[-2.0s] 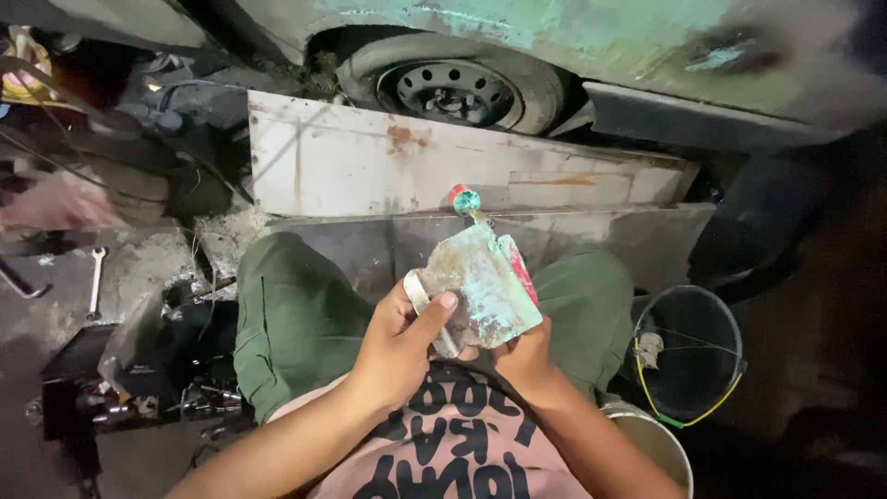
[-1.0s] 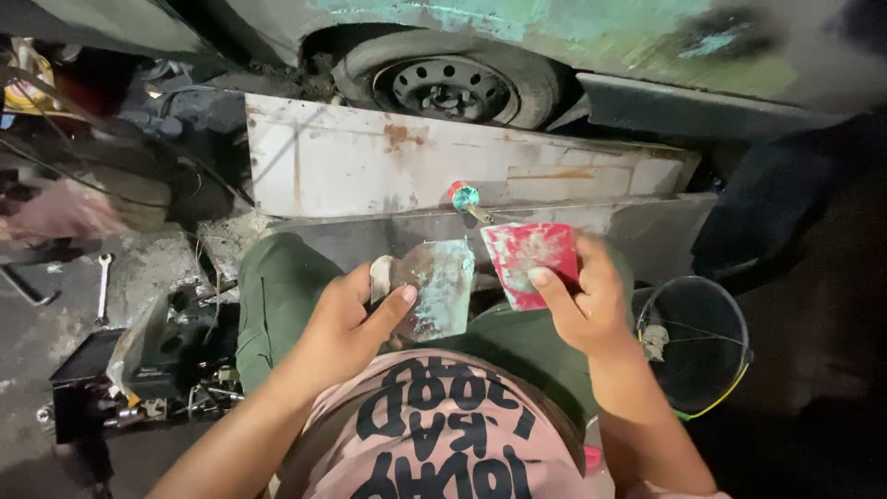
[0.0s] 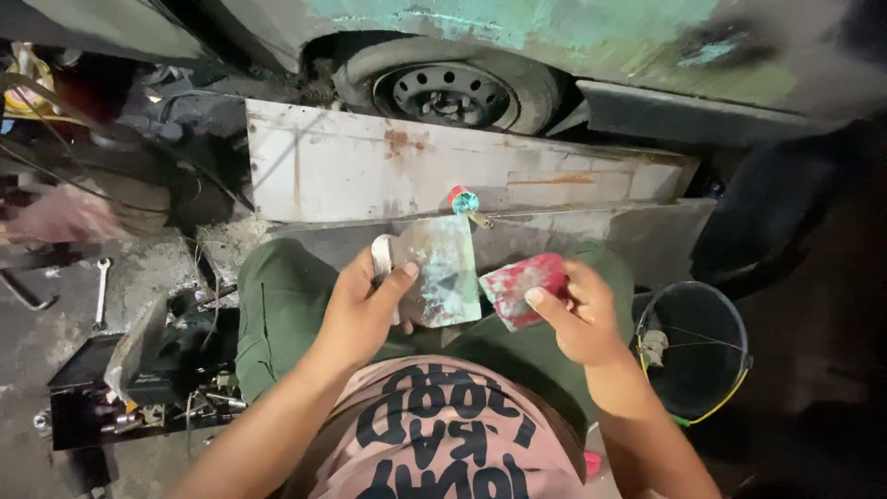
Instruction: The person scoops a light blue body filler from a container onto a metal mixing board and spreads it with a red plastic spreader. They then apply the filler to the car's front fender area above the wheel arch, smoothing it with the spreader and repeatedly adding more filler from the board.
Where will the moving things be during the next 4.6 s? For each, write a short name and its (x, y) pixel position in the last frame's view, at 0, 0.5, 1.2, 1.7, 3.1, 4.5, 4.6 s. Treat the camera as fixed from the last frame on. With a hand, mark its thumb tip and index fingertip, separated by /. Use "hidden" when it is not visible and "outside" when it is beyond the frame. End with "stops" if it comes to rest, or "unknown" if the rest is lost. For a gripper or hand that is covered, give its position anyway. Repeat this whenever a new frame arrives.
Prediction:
wide metal mixing blade: (432, 272) (442, 293) (450, 277) (466, 276) (400, 241) (396, 254) (397, 253)
red plastic spreader: (524, 288) (506, 293) (493, 287) (496, 296) (567, 89) (591, 17) outside
left hand: (411, 266)/(415, 269) (418, 283)/(420, 276) (446, 292)/(447, 272) (442, 311)/(463, 281) (376, 235)/(375, 242) (377, 248)/(382, 251) (378, 247)/(377, 252)
right hand: (531, 294)/(540, 272) (531, 323)/(496, 302) (492, 286)/(507, 270) (495, 280)/(499, 262) (583, 83)/(590, 83) (637, 5)/(625, 10) outside

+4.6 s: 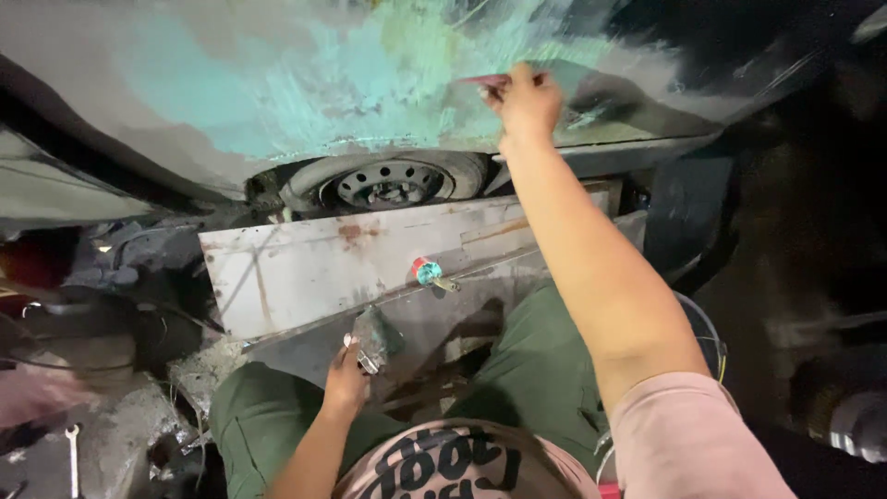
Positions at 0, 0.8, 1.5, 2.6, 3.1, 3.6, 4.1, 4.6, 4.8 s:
wide metal mixing blade: (374, 340) (377, 340) (354, 348) (357, 344) (373, 280) (423, 182) (505, 71) outside (466, 26)
red plastic spreader: (486, 80) (542, 49) (511, 107) (566, 11) (553, 51) (514, 120) (492, 267) (495, 263) (498, 242)
left hand: (354, 340)/(355, 343) (353, 344)/(357, 345) (328, 357)/(338, 357) (338, 350)/(341, 351) (362, 295)/(373, 299) (406, 190)/(399, 192) (480, 57)/(475, 59) outside (437, 81)/(433, 164)
right hand: (518, 69)/(512, 77) (538, 52)/(534, 45) (510, 125)/(486, 112) outside (535, 54)/(537, 60) (500, 139)/(491, 128) (502, 273)/(502, 276) (500, 266)/(499, 269) (507, 238)/(502, 236)

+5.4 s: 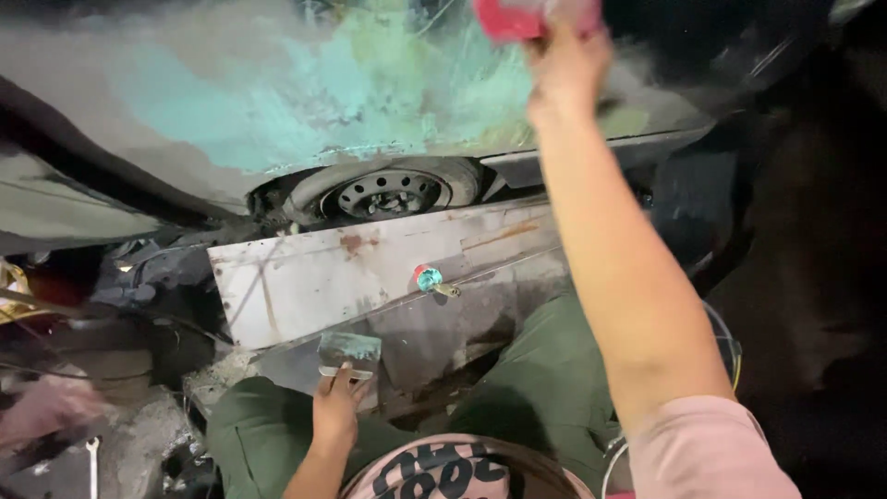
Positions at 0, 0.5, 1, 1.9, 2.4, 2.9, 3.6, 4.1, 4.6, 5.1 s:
wide metal mixing blade: (349, 355) (372, 346) (364, 347) (308, 334) (311, 320) (323, 325) (325, 324) (327, 324) (333, 319) (338, 327)
red plastic spreader: (534, 14) (472, 273) (400, 330) (346, 336) (348, 331) (358, 338) (359, 340) (363, 338) (365, 332) (375, 338)
small putty knife: (446, 290) (446, 290) (446, 290) (446, 290) (442, 291) (442, 297) (438, 297) (439, 292) (445, 294) (435, 275)
left hand: (347, 364)/(345, 367) (358, 354)/(348, 345) (372, 360)/(370, 342) (325, 344)/(315, 335) (326, 337)/(318, 331) (337, 344)/(334, 340) (337, 346)/(333, 338) (341, 344)/(338, 338) (344, 338)/(341, 334) (352, 340)/(342, 342)
right hand: (548, 18)/(565, 9) (487, 261)/(484, 255) (403, 340)/(416, 331) (456, 315)/(463, 299) (441, 299)/(448, 296) (434, 294)/(447, 308) (442, 296)/(443, 301) (445, 290)/(449, 296) (453, 293)/(448, 295) (454, 280)/(442, 269)

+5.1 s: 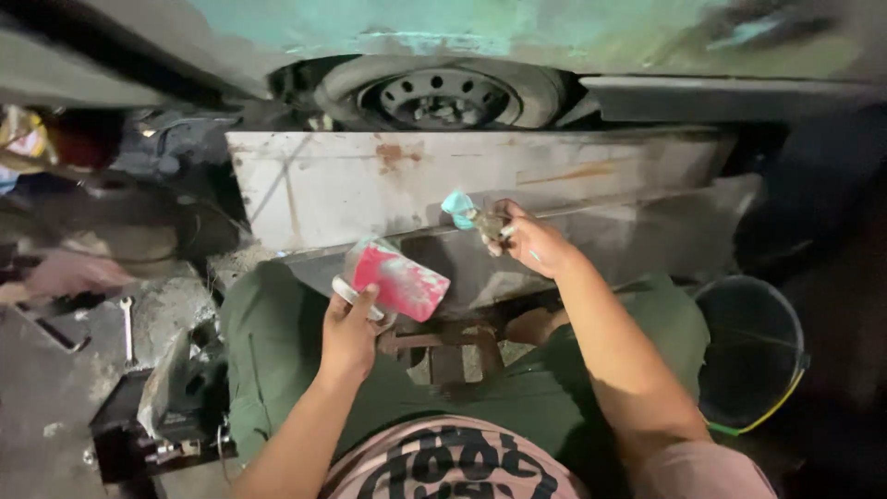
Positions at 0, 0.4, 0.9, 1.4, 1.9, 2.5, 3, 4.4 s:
wide metal mixing blade: (360, 263) (366, 298) (383, 331) (374, 296) (410, 291) (424, 359) (433, 369) (409, 346)
red plastic spreader: (401, 283) (422, 342) (431, 388) (436, 342) (409, 338) (388, 406) (394, 414) (375, 380)
small putty knife: (482, 220) (481, 292) (492, 317) (504, 333) (489, 335) (465, 369) (500, 359) (445, 399)
left hand: (374, 284)/(364, 279) (392, 342)/(371, 322) (401, 385)/(378, 334) (378, 348)/(366, 311) (400, 343)/(391, 311) (382, 398)/(384, 369) (390, 407)/(396, 382) (380, 384)/(367, 386)
right hand: (504, 231)/(493, 215) (513, 293)/(499, 274) (518, 317)/(502, 298) (471, 366)/(494, 328) (464, 365)/(493, 324) (512, 367)/(493, 336) (549, 366)/(531, 336) (491, 403)/(468, 391)

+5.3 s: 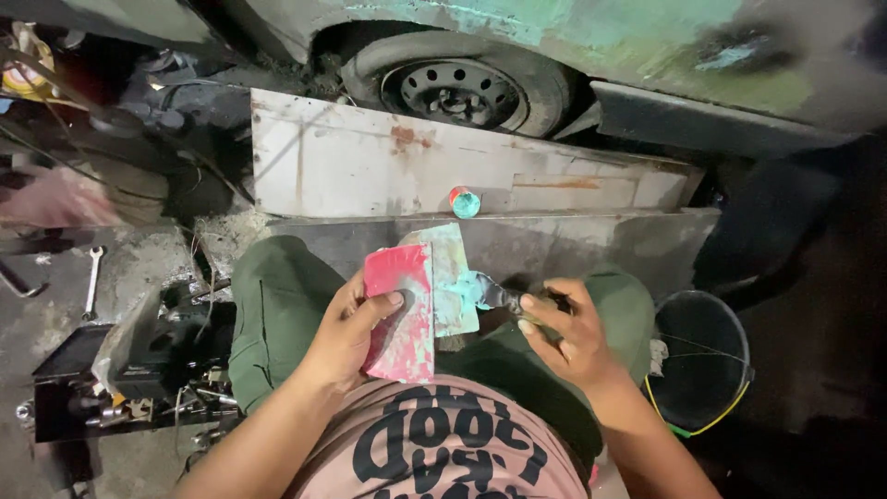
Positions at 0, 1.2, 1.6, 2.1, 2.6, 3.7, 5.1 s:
wide metal mixing blade: (446, 281) (401, 243) (380, 247) (383, 248) (388, 239) (380, 227) (439, 259)
red plastic spreader: (401, 313) (371, 280) (355, 282) (361, 278) (366, 269) (364, 261) (400, 298)
small putty knife: (502, 297) (494, 220) (475, 221) (470, 222) (470, 227) (480, 228) (527, 265)
left hand: (398, 302)/(403, 273) (370, 272)/(367, 254) (352, 274)/(339, 253) (358, 268)/(348, 253) (362, 261)/(354, 248) (357, 253)/(352, 242) (397, 295)/(397, 266)
right hand: (531, 322)/(524, 302) (498, 230)/(500, 224) (478, 222)/(480, 234) (468, 222)/(469, 232) (476, 225)/(471, 238) (485, 229)/(483, 237) (559, 283)/(549, 262)

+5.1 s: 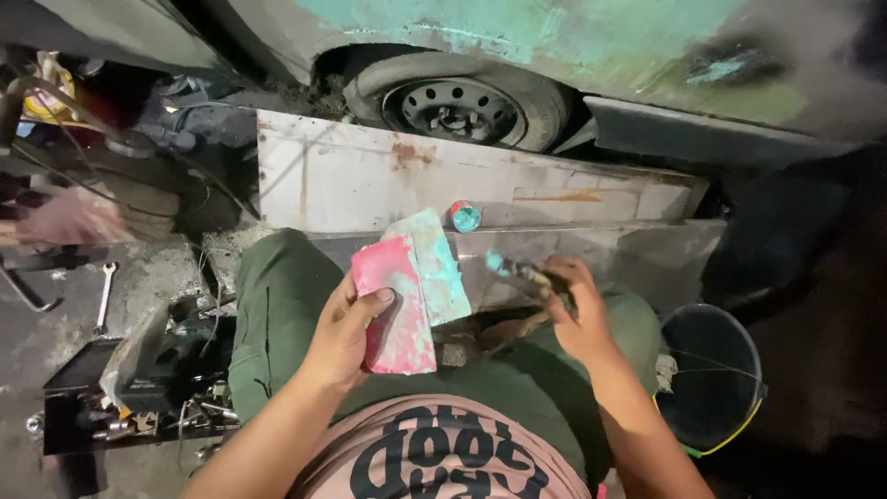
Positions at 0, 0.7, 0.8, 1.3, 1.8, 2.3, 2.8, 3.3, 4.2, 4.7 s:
wide metal mixing blade: (432, 266) (363, 273) (358, 276) (363, 255) (362, 206) (407, 211) (434, 226) (422, 236) (429, 270) (441, 288)
red plastic spreader: (394, 305) (337, 313) (332, 316) (344, 292) (365, 249) (420, 254) (457, 272) (455, 291) (493, 303) (496, 291)
small putty knife: (521, 273) (483, 234) (483, 235) (481, 239) (481, 226) (481, 239) stops
left hand: (390, 301)/(391, 274) (330, 301)/(325, 281) (324, 303)/(319, 284) (334, 280)/(324, 263) (355, 246)/(353, 234) (411, 252)/(402, 232) (410, 282)/(419, 261) (376, 264)/(405, 267) (402, 305)/(407, 322) (422, 335)/(417, 347)
right hand: (553, 290)/(542, 269) (488, 239)/(495, 233) (487, 236)/(489, 235) (481, 239)/(488, 243) (487, 219)/(484, 219) (434, 273)/(439, 271) (456, 277)/(461, 280) (460, 300)/(473, 332) (508, 307)/(513, 290) (505, 293)/(508, 292)

